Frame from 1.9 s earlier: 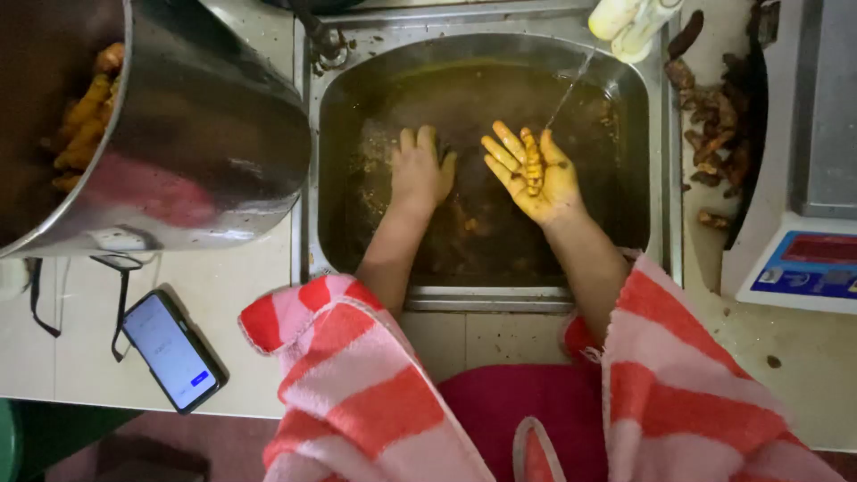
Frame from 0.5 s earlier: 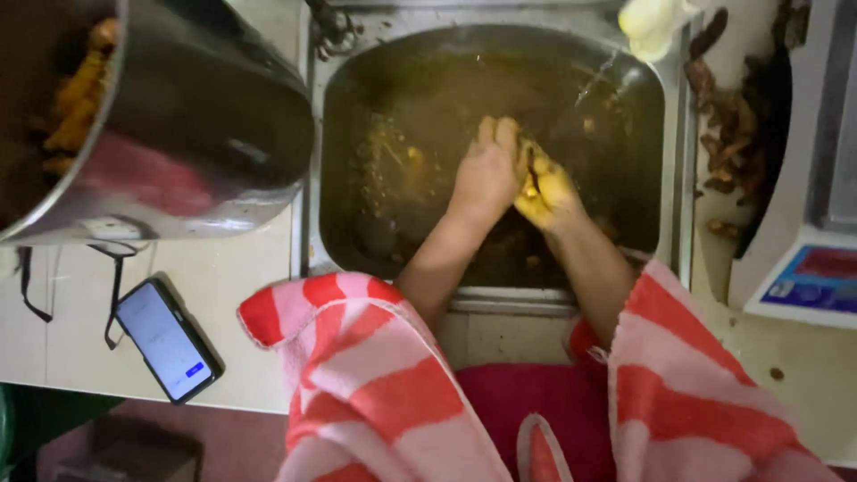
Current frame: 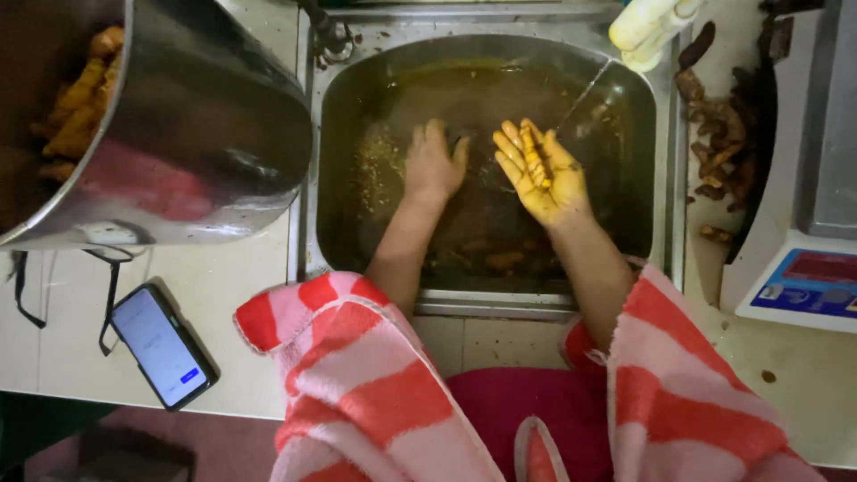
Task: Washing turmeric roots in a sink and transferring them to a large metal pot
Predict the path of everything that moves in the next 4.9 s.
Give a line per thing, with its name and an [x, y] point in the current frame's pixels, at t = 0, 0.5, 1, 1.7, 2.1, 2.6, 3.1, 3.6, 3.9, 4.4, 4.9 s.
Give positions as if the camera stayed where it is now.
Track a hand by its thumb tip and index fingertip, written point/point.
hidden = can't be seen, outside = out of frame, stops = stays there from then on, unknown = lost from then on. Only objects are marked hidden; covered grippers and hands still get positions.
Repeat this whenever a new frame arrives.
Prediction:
steel wool scrubber: [454, 138] [530, 145] [521, 136] [525, 168] [558, 180] [528, 171] [549, 176] [547, 183] [532, 136] [532, 162] [532, 188]
long slender turmeric root: [534, 158] [535, 174] [531, 174] [544, 152] [545, 155] [548, 159] [549, 139] [542, 141] stops
left hand: [467, 142]/[443, 127] [533, 134]/[515, 124] [521, 140]/[506, 123] [550, 175]/[538, 140] [561, 181]/[560, 149] [518, 174]/[532, 155] [548, 183]/[558, 159] [544, 195]/[548, 170] [524, 143]/[523, 116] [534, 174]/[537, 139] [534, 196]/[542, 171]
right hand: [548, 131]/[525, 120] [529, 147]/[527, 130] [524, 148]/[528, 150] [545, 138]/[534, 124] [547, 141]/[534, 131] [554, 130]/[540, 119] [561, 126]/[544, 108] [552, 131]/[532, 118] [543, 138]/[530, 129] [553, 135]/[534, 126] [545, 131]/[525, 116]

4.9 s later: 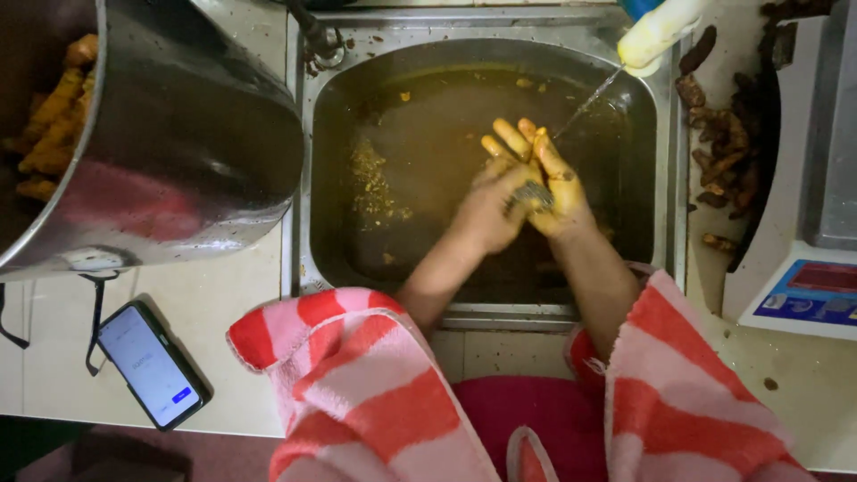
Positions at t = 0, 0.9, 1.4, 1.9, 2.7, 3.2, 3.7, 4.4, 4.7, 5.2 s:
steel wool scrubber: [530, 197] [532, 188] [500, 202] [453, 174] [452, 175] [487, 185] [524, 195] [431, 191] [99, 172] [471, 175]
long slender turmeric root: [538, 154] [541, 150] [539, 148] [519, 163] [504, 174] [514, 184] [490, 175] [412, 148] outside hidden
left hand: [532, 204]/[540, 179] [533, 198]/[538, 170] [512, 209]/[505, 189] [465, 180]/[453, 160] [451, 181]/[452, 167] [469, 186]/[461, 152] [504, 197]/[518, 175] [427, 188]/[414, 143] [86, 138]/outside [484, 177]/[468, 150]
right hand: [543, 138]/[522, 123] [553, 133]/[538, 134] [556, 126]/[539, 118] [500, 170]/[506, 152] [487, 186]/[493, 168] [505, 194]/[509, 186] [538, 160]/[533, 151] [505, 159]/[496, 157] [522, 223]/[519, 211] [504, 230]/[505, 205]

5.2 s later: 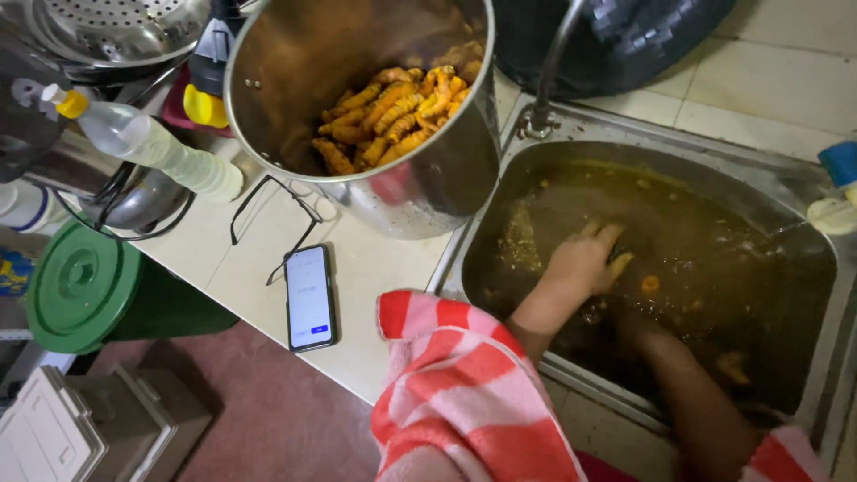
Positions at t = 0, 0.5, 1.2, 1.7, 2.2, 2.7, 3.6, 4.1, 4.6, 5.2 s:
steel wool scrubber: [617, 252] [580, 233] hidden hidden hidden hidden [658, 246] [645, 248] hidden hidden
thick knobby turmeric root: hidden [637, 294] [649, 292] [657, 290] [681, 274] [675, 273] [663, 271] [652, 276] [683, 254] [672, 263]
left hand: [630, 258]/[621, 230] [591, 238]/[580, 216] [676, 267]/[695, 250] [642, 255]/[651, 223] [683, 293]/[659, 262] [643, 245]/[625, 233] [658, 258]/[649, 235] [639, 249]/[637, 229] [602, 253]/[599, 220] [658, 287]/[667, 266]
right hand: [609, 319]/[617, 297] [642, 277]/[616, 272] [656, 249]/[633, 246] [659, 247]/[644, 240] [684, 266]/[681, 256] [651, 271]/[650, 269] [660, 250]/[638, 246] [653, 236]/[645, 262] [703, 236]/[682, 257] [670, 235]/[651, 245]

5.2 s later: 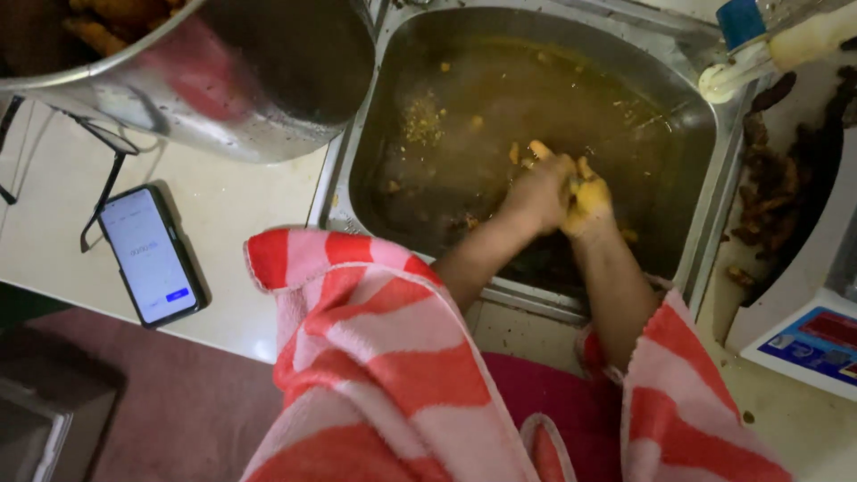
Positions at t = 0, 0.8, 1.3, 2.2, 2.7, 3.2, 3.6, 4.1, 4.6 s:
steel wool scrubber: hidden hidden [534, 158] [540, 150] [566, 153] [542, 138] [538, 130] [552, 157] [508, 142]
thick knobby turmeric root: [578, 174] [571, 166] [541, 186] [556, 172] [562, 176] [556, 160] [558, 149] [558, 177] [551, 164]
left hand: [565, 198]/[573, 175] [514, 185]/[518, 163] [538, 160]/[537, 147] [530, 158]/[538, 143] [552, 164]/[567, 141] [538, 143]/[550, 123] [523, 140]/[539, 123] [549, 164]/[561, 147] [509, 153]/[511, 132]
right hand: [576, 142]/[559, 156] [588, 147]/[569, 141] [550, 160]/[546, 147] [562, 155]/[553, 163] [560, 161]/[553, 144] [565, 155]/[558, 149] [570, 149]/[555, 141] [550, 167]/[548, 158] [561, 152]/[543, 156]

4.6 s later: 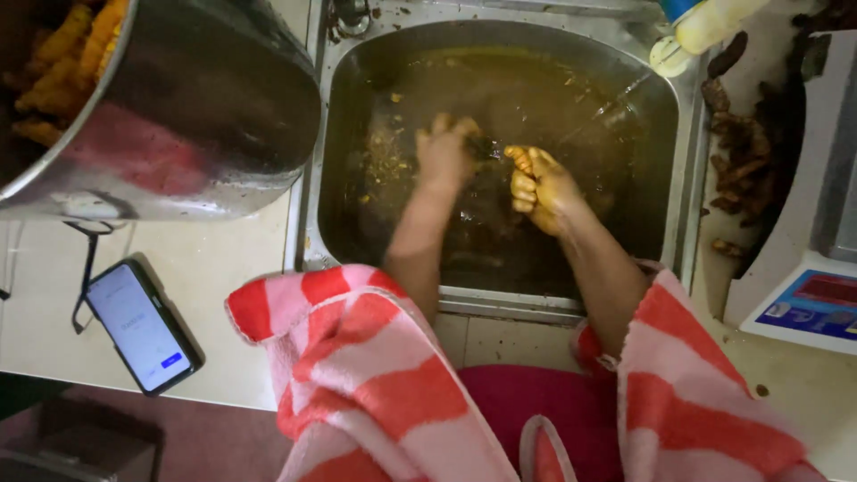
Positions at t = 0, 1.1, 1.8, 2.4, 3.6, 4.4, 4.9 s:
steel wool scrubber: [477, 145] [492, 136] [504, 145] [502, 161] [452, 135] [463, 133] [367, 120]
thick knobby turmeric root: [521, 161] [520, 156] [522, 173] [536, 143] [522, 151] [520, 145] [401, 90]
left hand: [480, 155]/[478, 134] [481, 142]/[490, 128] [511, 144]/[511, 122] [502, 161]/[509, 148] [457, 164]/[450, 130] [464, 144]/[465, 120] [391, 94]/[409, 93]
right hand: [529, 147]/[511, 154] [527, 151]/[510, 148] [527, 146]/[523, 148] [552, 131]/[530, 130] [507, 160]/[521, 141] [508, 155]/[521, 120] [493, 179]/[492, 146]

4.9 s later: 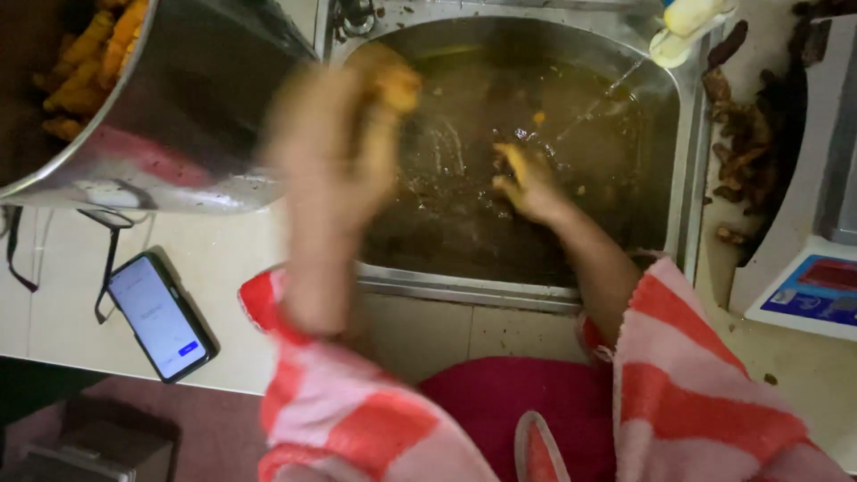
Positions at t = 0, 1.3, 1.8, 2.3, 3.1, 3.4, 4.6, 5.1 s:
steel wool scrubber: [364, 118] [546, 151] [538, 139] [484, 149] [489, 138] [490, 133] [542, 172] [523, 148]
ridged turmeric root: hidden hidden hidden [557, 149] [559, 156] [577, 142] [546, 150] [537, 163]
left hand: [388, 92]/[404, 91] [531, 161]/[526, 128] [526, 145]/[524, 125] [503, 163]/[481, 148] [543, 164]/[541, 140] [498, 154]/[485, 138] [540, 180]/[547, 159] [507, 152]/[521, 139]
right hand: [496, 179]/[495, 147] [548, 138]/[541, 155] [535, 133]/[519, 132] [564, 123]/[540, 125] [568, 115]/[546, 131] [593, 111]/[565, 111] [542, 116]/[525, 148] [543, 135]/[534, 162]

